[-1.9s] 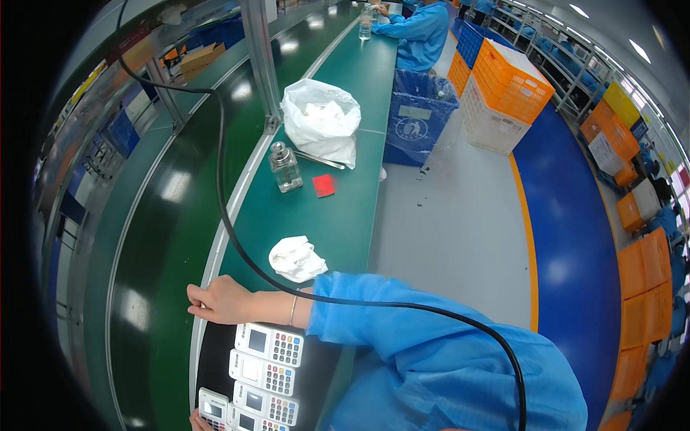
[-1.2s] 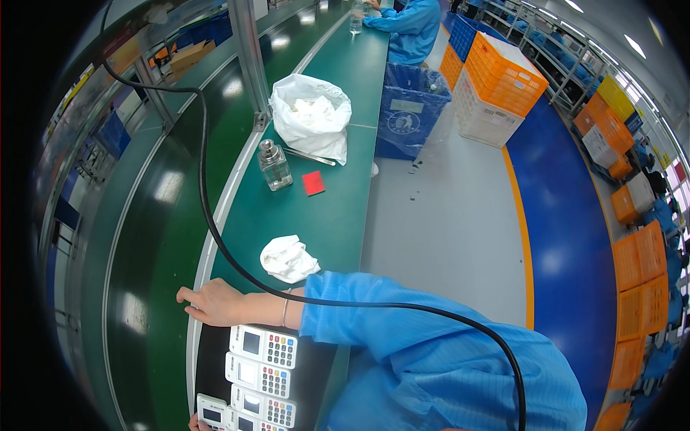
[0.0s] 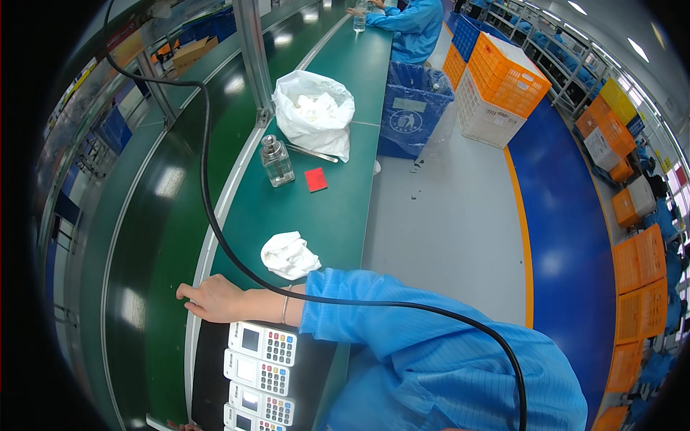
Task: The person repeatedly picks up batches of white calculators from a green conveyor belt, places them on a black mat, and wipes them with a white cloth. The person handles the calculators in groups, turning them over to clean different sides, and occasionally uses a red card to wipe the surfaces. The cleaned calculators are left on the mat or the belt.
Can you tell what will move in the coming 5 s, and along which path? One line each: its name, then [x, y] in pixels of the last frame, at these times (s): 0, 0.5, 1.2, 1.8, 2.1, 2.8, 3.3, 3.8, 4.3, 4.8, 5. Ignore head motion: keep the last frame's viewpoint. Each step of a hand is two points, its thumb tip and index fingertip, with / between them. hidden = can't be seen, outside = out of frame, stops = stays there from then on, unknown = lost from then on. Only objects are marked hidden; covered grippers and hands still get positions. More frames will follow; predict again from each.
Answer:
white calculator: [160, 425] [166, 421] [163, 419] [165, 421] [171, 423] [178, 415] [185, 418] [188, 420] [186, 420] [184, 420] [180, 417]
left hand: outside/[169, 428] [176, 429]/[174, 423] outside/[170, 423] [171, 429]/[166, 415] [187, 419]/[174, 416] [199, 410]/[174, 409] [206, 409]/[179, 408] [208, 412]/[183, 408] [206, 411]/[180, 409] [203, 411]/[179, 410] [200, 410]/[174, 411]

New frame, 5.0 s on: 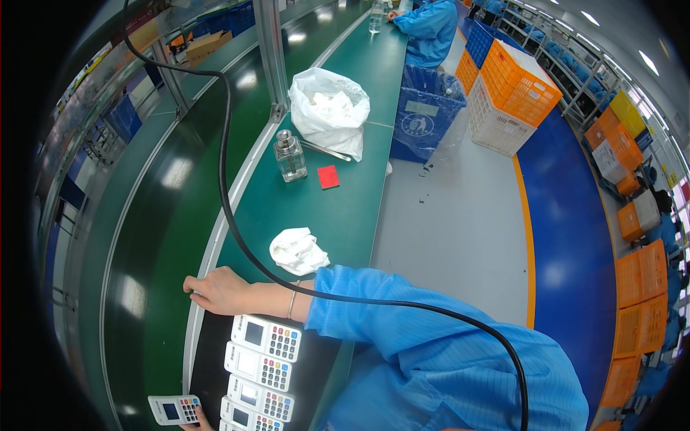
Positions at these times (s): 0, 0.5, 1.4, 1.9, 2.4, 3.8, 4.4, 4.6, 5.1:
white calculator: [175, 409] [172, 409] [171, 421] [167, 402] [173, 407] [200, 394] [183, 392] [184, 390] [189, 391]
left hand: [195, 403]/[169, 403] [196, 404]/[168, 401] [190, 404]/[167, 402] [188, 404]/[167, 399] [191, 405]/[169, 400] [199, 407]/[189, 399] [179, 411]/[173, 405] [181, 409]/[170, 401] [191, 407]/[173, 400]

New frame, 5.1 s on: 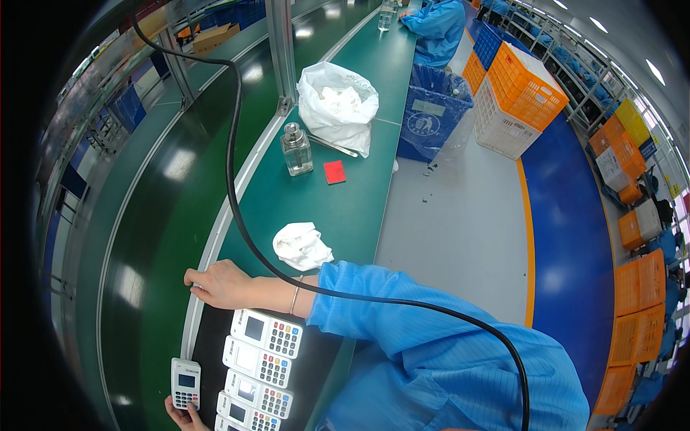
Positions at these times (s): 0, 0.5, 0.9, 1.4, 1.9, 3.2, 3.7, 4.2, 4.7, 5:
white calculator: [185, 385] [188, 386] [186, 382] [193, 388] [188, 384] [194, 386] [199, 390] stops
left hand: [187, 401]/[169, 393] [189, 404]/[172, 395] [191, 400]/[170, 389] [190, 409]/[180, 400] [189, 401]/[174, 390] [201, 401]/[179, 389] [204, 404]/[181, 391] [194, 403]/[186, 390] [199, 405]/[186, 390] [200, 405]/[181, 392]

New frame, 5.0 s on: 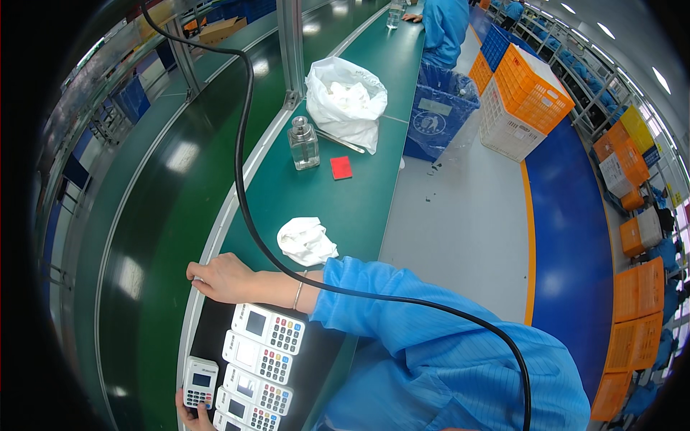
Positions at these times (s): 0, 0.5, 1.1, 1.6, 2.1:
white calculator: [201, 384] [196, 385] [188, 386] [184, 381] [196, 371]
left hand: [198, 399]/[179, 386] [195, 400]/[179, 383] [191, 395]/[181, 390] [182, 394]/[166, 385] [195, 389]/[183, 379]
right hand: [196, 283]/[194, 276] [197, 284]/[197, 277] [197, 283]/[196, 276] [200, 281]/[201, 275] [207, 272]/[203, 264]

